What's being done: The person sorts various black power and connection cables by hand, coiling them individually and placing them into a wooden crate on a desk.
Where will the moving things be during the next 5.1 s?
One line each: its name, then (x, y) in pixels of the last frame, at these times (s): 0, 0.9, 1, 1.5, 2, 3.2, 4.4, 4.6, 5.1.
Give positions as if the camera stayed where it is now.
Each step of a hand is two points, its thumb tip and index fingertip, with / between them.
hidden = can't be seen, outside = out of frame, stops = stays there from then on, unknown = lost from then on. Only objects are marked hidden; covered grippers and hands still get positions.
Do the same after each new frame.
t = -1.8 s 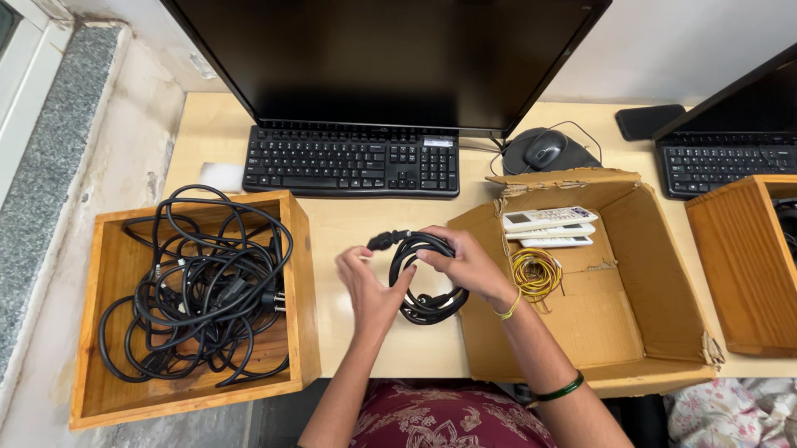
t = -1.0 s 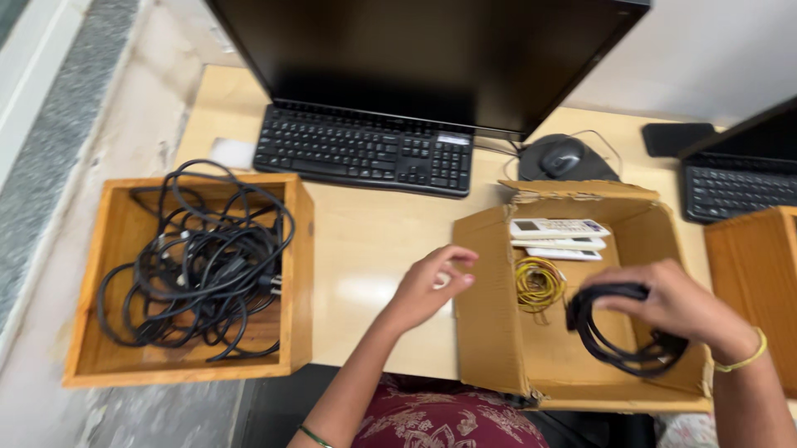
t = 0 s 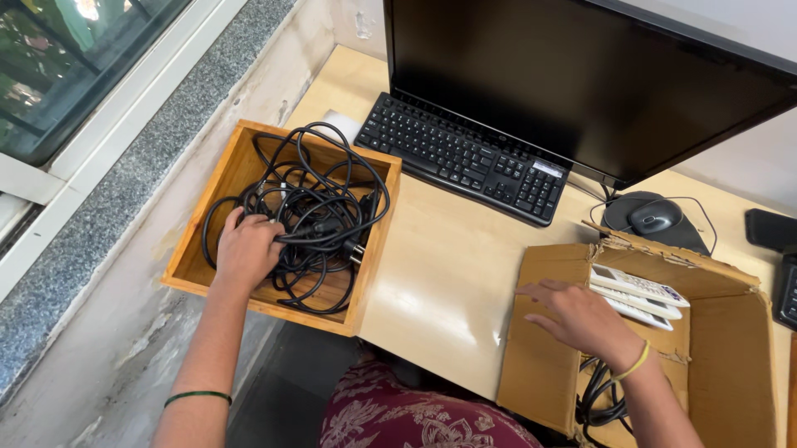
short black power cable with three-pin plug: (303, 234) (280, 192) (287, 184) (351, 147) (454, 130) (680, 240) (743, 288) (746, 290) (573, 257)
thin black cable: hidden hidden hidden hidden (393, 257) (432, 296) (439, 301) (444, 303) (430, 309)
left hand: (281, 242)/(282, 233) (281, 198)/(278, 193) (283, 183)/(283, 174) (326, 137)/(329, 130) (401, 93)/(418, 77) (511, 217)/(532, 192) (252, 201)/(250, 221) (280, 207)/(275, 218) (392, 232)/(392, 201)
right hand: (528, 320)/(518, 289) (385, 267)/(375, 222) (349, 245)/(345, 197) (346, 206)/(331, 196) (429, 207)/(428, 214) (679, 275)/(666, 268) (795, 269)/(748, 287) outside/(770, 300) (577, 257)/(555, 270)

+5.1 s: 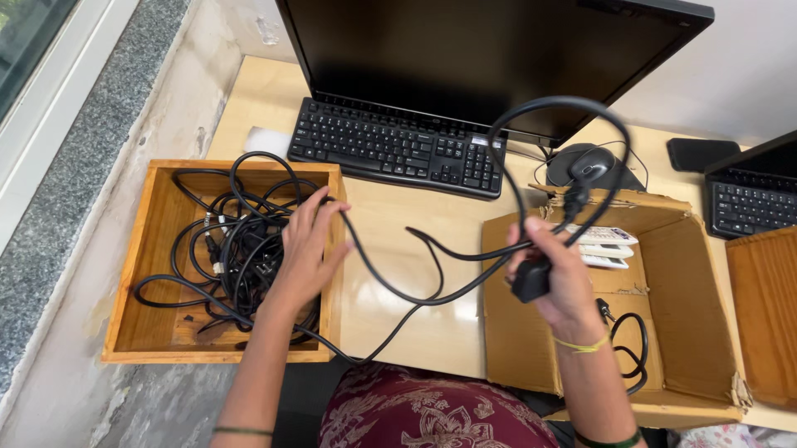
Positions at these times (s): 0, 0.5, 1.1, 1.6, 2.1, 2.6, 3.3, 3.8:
short black power cable with three-pin plug: (529, 224) (413, 245) (493, 258) (504, 268) (495, 268) (475, 263) (467, 255) (470, 258)
thin black cable: (405, 311) (403, 322) (403, 322) (418, 302) (433, 302) (368, 245) (280, 246) (283, 259)
left hand: (350, 239)/(342, 209) (289, 181)/(280, 193) (465, 243)/(465, 232) (432, 245)/(462, 223) (459, 238)/(463, 235) (340, 208)/(346, 198) (219, 255)/(213, 235) (289, 271)/(278, 250)
right hand: (533, 224)/(515, 241) (454, 273)/(441, 291) (536, 254)/(494, 251) (522, 282)/(514, 284) (538, 251)/(517, 274) (509, 239)/(499, 265) (504, 233)/(491, 254) (509, 232)/(483, 259)

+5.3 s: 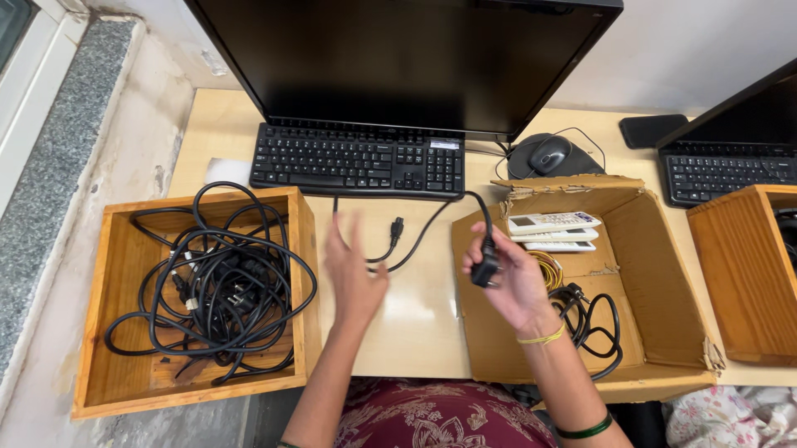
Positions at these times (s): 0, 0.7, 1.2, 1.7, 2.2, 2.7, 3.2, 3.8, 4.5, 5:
short black power cable with three-pin plug: (417, 234) (399, 242) (377, 250) (384, 271) (401, 275) (411, 265) (420, 293) (417, 294) (417, 283) (415, 279)
left hand: (384, 263)/(356, 209) (451, 269)/(449, 225) (410, 216)/(447, 231) (427, 249)/(450, 248) (387, 288)/(385, 315) (383, 261)/(394, 250) (399, 272)/(420, 262) (389, 278)/(415, 286) (410, 291)/(409, 255) (414, 281)/(417, 249)
right hand: (495, 233)/(475, 229) (470, 238)/(445, 232) (462, 242)/(455, 215) (452, 253)/(438, 243) (496, 246)/(482, 236) (476, 250)/(463, 257) (407, 289)/(411, 298) (415, 290)/(413, 284) (422, 275)/(417, 266) (417, 273)/(410, 258)

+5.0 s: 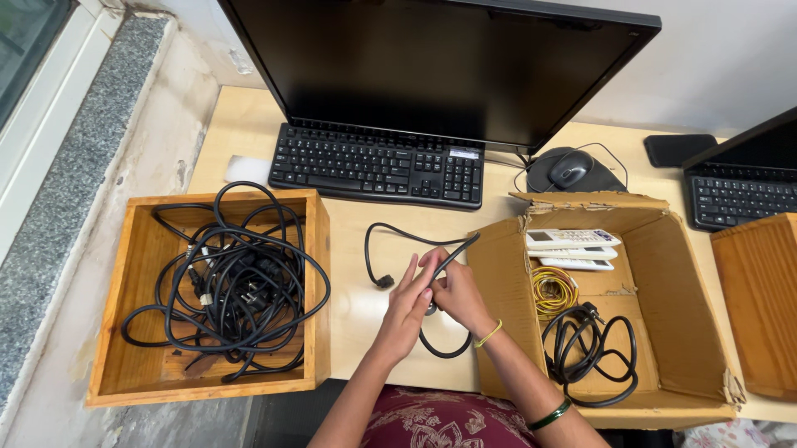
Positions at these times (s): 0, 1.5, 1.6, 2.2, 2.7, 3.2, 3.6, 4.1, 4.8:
short black power cable with three-pin plug: (430, 286) (410, 270) (409, 270) (431, 258) (439, 255) (438, 276) (421, 274) (408, 273) (443, 274)
left hand: (428, 288)/(434, 256) (397, 229)/(408, 225) (399, 225)/(410, 224) (394, 237)/(406, 254) (418, 254)/(426, 247) (434, 254)/(440, 250) (391, 238)/(403, 248) (386, 238)/(389, 251) (436, 269)/(426, 274)
right hand: (432, 280)/(425, 264) (431, 228)/(433, 256) (435, 228)/(444, 259) (500, 213)/(498, 243) (463, 259)/(450, 261) (449, 253)/(446, 258) (422, 243)/(425, 251) (447, 250)/(424, 267) (504, 217)/(495, 237)

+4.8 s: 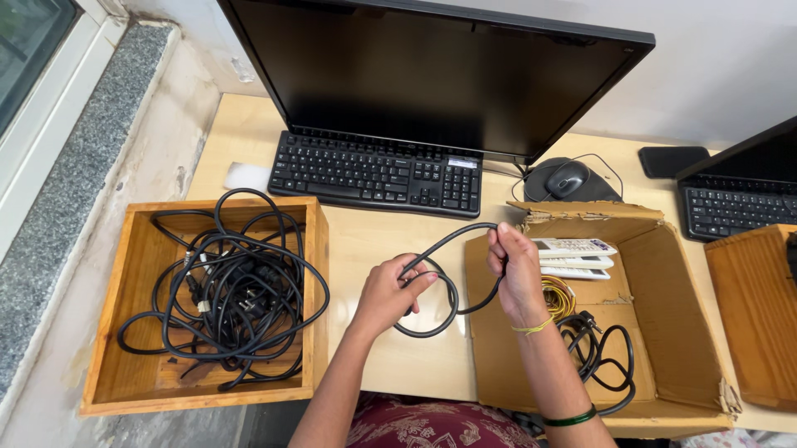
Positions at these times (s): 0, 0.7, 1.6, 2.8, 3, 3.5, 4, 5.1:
short black power cable with three-pin plug: (442, 280) (446, 284) (422, 281) (427, 287) (421, 282) (420, 268) (422, 278) (401, 276)
left hand: (435, 275)/(426, 280) (424, 282)/(424, 255) (377, 245)/(392, 242) (399, 252)/(414, 230) (388, 244)/(398, 219) (391, 256)/(399, 240) (404, 256)/(414, 241) (375, 235)/(383, 254)
right hand: (503, 224)/(494, 244) (518, 219)/(504, 235) (451, 262)/(441, 240) (448, 254)/(442, 270) (443, 257)/(437, 277) (445, 262)/(426, 270) (454, 254)/(430, 255) (404, 242)/(404, 242)

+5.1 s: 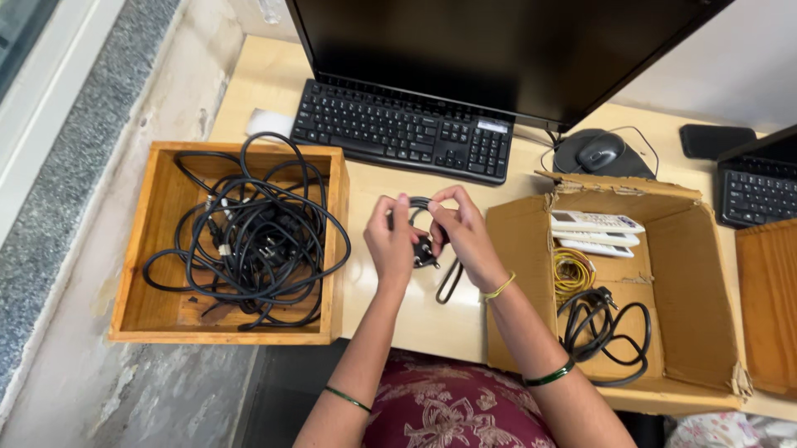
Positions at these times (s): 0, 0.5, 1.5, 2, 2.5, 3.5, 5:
short black power cable with three-pin plug: (426, 239) (427, 243) (428, 257) (439, 240) (445, 221) (448, 255) (438, 258)
left hand: (402, 196)/(409, 216) (393, 206)/(404, 227) (442, 221)/(431, 251) (418, 204)/(421, 229) (416, 207)/(432, 222) (449, 217)/(458, 226) (418, 207)/(432, 243)
right hand: (432, 205)/(432, 205) (440, 241)/(438, 216) (447, 242)/(439, 238) (475, 219)/(444, 230) (478, 222)/(457, 223) (474, 226)/(471, 247) (446, 239)/(448, 254)

